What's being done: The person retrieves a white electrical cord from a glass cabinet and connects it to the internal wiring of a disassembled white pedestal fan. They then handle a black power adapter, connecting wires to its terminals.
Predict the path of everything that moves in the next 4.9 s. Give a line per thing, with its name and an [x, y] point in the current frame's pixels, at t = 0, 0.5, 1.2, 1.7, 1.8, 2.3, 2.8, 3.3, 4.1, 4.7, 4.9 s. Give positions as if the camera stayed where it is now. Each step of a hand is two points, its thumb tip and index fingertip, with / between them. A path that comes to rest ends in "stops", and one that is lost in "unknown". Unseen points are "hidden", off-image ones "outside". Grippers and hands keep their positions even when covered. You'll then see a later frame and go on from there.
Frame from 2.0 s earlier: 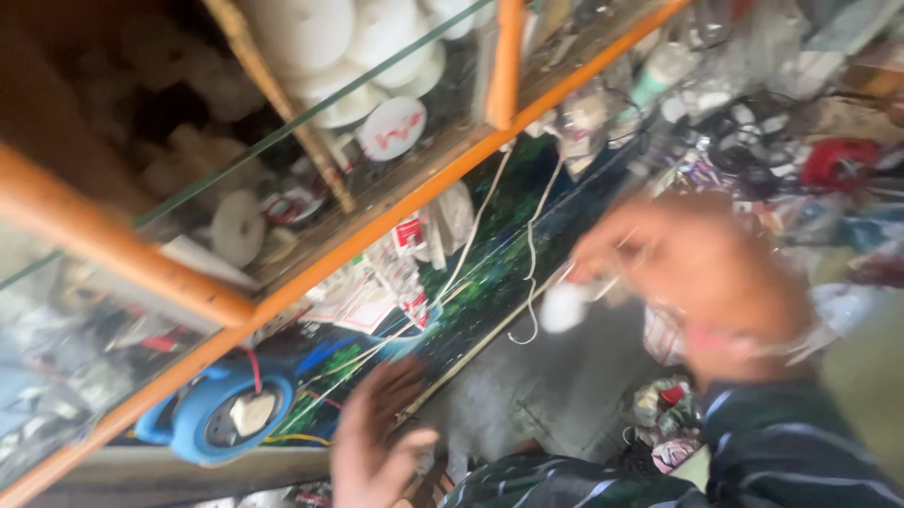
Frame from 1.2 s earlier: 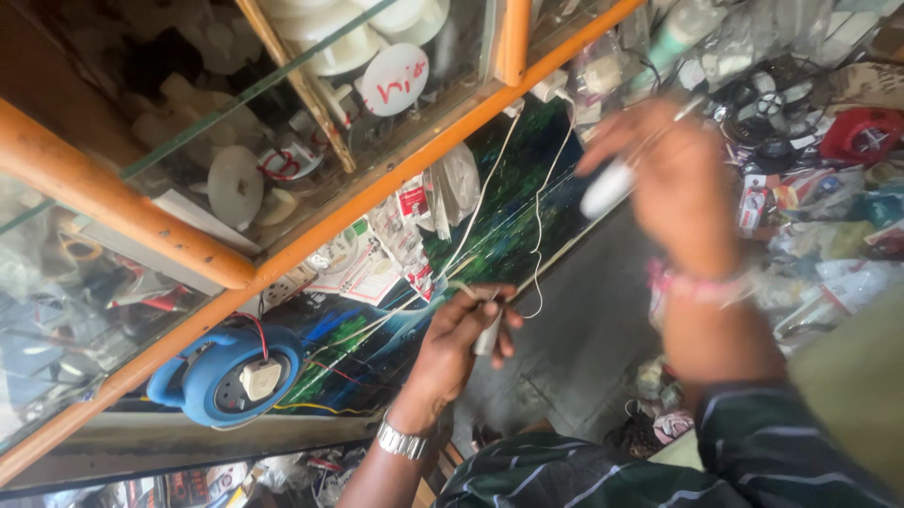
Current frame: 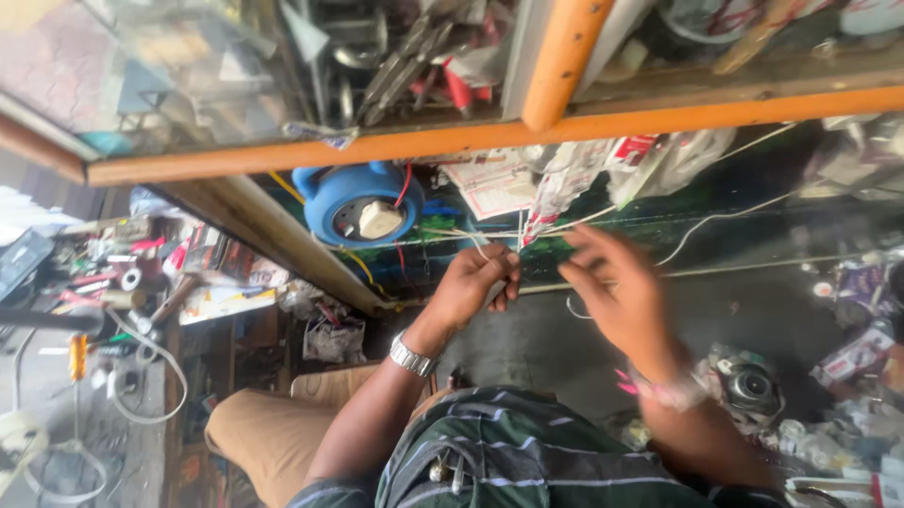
white cylindrical capacitor with wire leads: [493, 291] [514, 296] [502, 303] [493, 280] [487, 284] [477, 234] [498, 222] [487, 216] [478, 207] [472, 216] [473, 217]
left hand: [513, 256]/[514, 278] [531, 284]/[530, 303] [518, 306]/[514, 310] [497, 262]/[501, 263] [495, 255]/[501, 258] [459, 207]/[464, 213] [484, 195]/[492, 190] [477, 187]/[483, 189] [464, 180]/[466, 190] [462, 198]/[464, 195] [465, 200]/[465, 197]
right hand: [567, 262]/[576, 220] [583, 193]/[576, 197] [517, 211]/[506, 182] [502, 252]/[492, 250] [504, 254]/[493, 250] [505, 214]/[506, 212] [516, 203]/[514, 200] [501, 192]/[502, 192] [490, 183]/[492, 182] [490, 198]/[488, 194] [489, 197]/[487, 191]

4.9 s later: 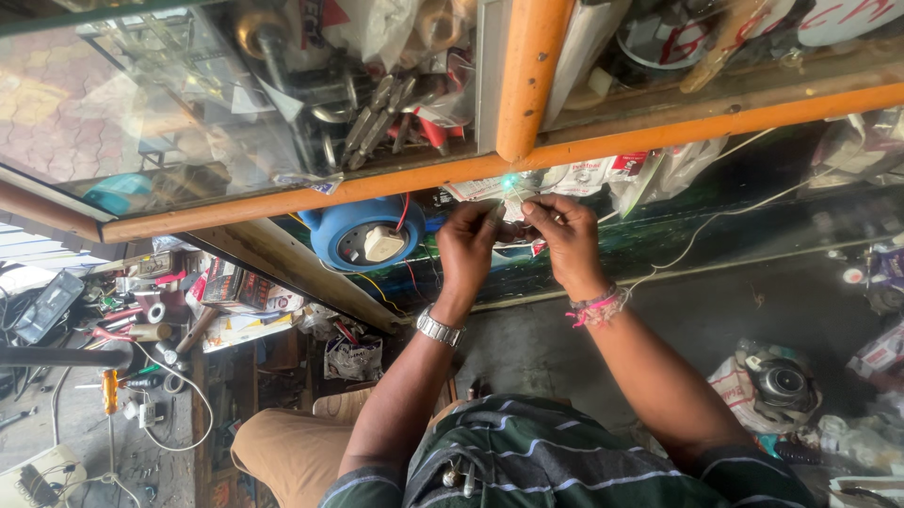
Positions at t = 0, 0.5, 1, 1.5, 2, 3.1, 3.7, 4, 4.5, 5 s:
white cylindrical capacitor with wire leads: [508, 229] [509, 223] [512, 225] [512, 218] [506, 223] [524, 242] [499, 354] [466, 368] [429, 422] [354, 425]
left hand: [501, 211]/[501, 208] [497, 199]/[501, 198] [500, 200]/[505, 205] [499, 190]/[505, 197] [492, 194]/[498, 200] [517, 220]/[518, 215] [493, 322]/[489, 323] [461, 336]/[453, 331] [420, 405]/[410, 397] [353, 403]/[341, 400]
right hand: [527, 208]/[524, 202] [527, 199]/[527, 196] [528, 200]/[528, 199] [521, 192]/[522, 193] [516, 196]/[516, 192] [539, 218]/[537, 214] [507, 358]/[503, 354] [488, 378]/[485, 376] [476, 404]/[467, 400] [458, 322]/[448, 324]

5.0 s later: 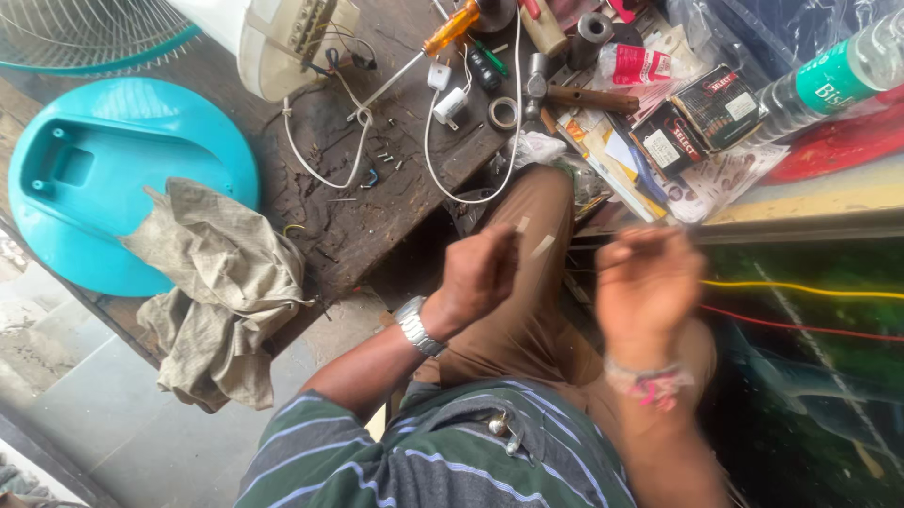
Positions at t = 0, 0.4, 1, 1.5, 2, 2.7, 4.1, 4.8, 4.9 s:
white cylindrical capacitor with wire leads: [511, 264] [527, 243] [503, 214] [425, 211] [424, 231] [467, 207] [431, 109] [420, 128] [420, 129]
plastic water bottle with green label: [831, 80] [831, 80] [831, 80] [693, 33] [705, 36] stops
left hand: [520, 245]/[519, 234] [523, 236]/[531, 216] [505, 212]/[509, 194] [419, 164]/[420, 170] [417, 188]/[419, 191] [464, 187]/[465, 180] [435, 83]/[434, 81] [414, 98]/[412, 102] [418, 106]/[416, 113]
right hand: [684, 243]/[671, 237] [556, 219]/[537, 204] [558, 181]/[555, 179] [690, 80]/[709, 59] [558, 73]/[553, 23] [489, 157]/[463, 140] [451, 34]/[450, 22] [445, 95]/[435, 80] [444, 105]/[428, 78]

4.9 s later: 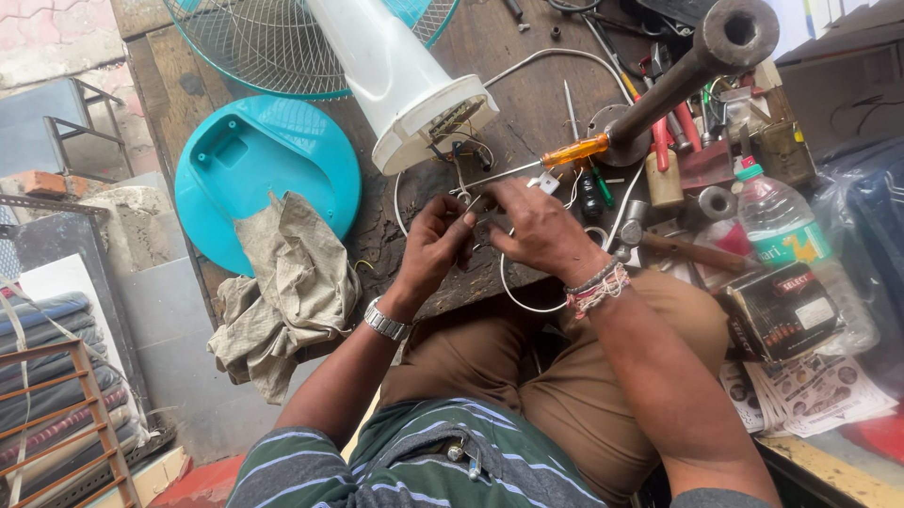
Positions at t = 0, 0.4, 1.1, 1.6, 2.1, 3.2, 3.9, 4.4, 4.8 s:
white cylindrical capacitor with wire leads: [465, 234] [451, 241] [424, 240] [450, 217] [463, 192] [463, 199] [452, 209] [461, 201] [461, 199]
left hand: [470, 216]/[468, 218] [460, 225]/[463, 222] [428, 219]/[429, 220] [449, 197]/[448, 197] [471, 156]/[476, 164] [467, 176]/[466, 173] [454, 185]/[455, 185] [469, 180]/[464, 177] [467, 178]/[462, 177]
right hand: [493, 226]/[488, 200] [483, 217]/[483, 208] [457, 174]/[465, 158] [472, 170]/[475, 167] [488, 171]/[487, 171] [489, 180]/[490, 167] [485, 178]/[488, 170] [477, 171]/[485, 168] [478, 178]/[478, 157]

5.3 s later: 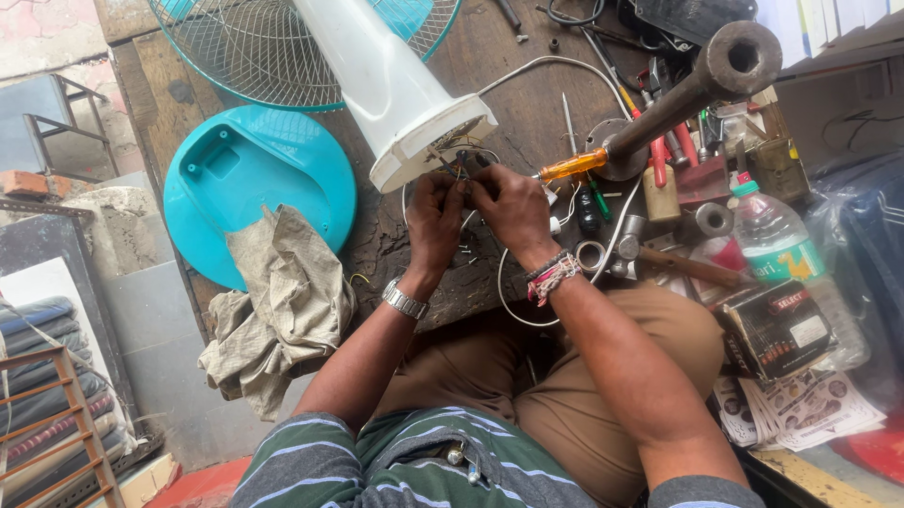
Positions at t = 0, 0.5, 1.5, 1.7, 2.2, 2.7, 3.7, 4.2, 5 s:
right hand: [470, 182]/[478, 179] [465, 196]/[466, 179] [469, 188]/[470, 197] [475, 189]/[472, 196] [473, 192]/[480, 184] [487, 183]/[480, 186] [479, 188]/[478, 175] [480, 187]/[487, 176] [479, 177]/[469, 187]

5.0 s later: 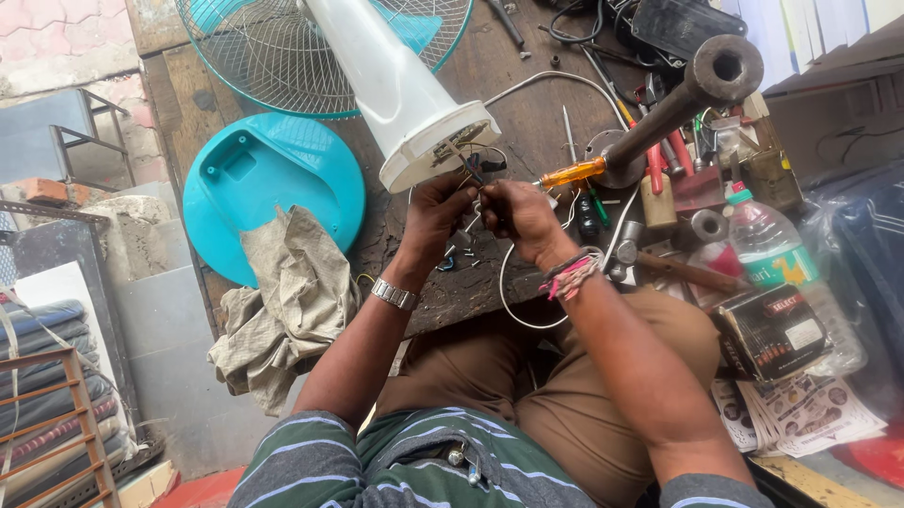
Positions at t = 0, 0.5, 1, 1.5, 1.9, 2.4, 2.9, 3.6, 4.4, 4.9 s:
white cylindrical capacitor with wire leads: [460, 205] [460, 202] [458, 206] [465, 215] [464, 220] [463, 212] [460, 208] [457, 203] [441, 217] [442, 221]
left hand: [472, 189]/[481, 187] [471, 188]/[477, 186] [468, 191]/[472, 184] [473, 197]/[471, 191] [474, 206]/[466, 201] [458, 182]/[464, 183] [465, 180]/[472, 177] [470, 181]/[479, 182] [443, 191]/[443, 185] [450, 193]/[437, 168]
right hand: [488, 177]/[478, 186] [486, 187]/[488, 183] [491, 185]/[491, 180] [479, 192]/[477, 189] [473, 193]/[478, 195] [479, 195]/[477, 197] [477, 201]/[480, 203] [480, 196]/[482, 198] [486, 197]/[490, 189] [479, 204]/[479, 190]

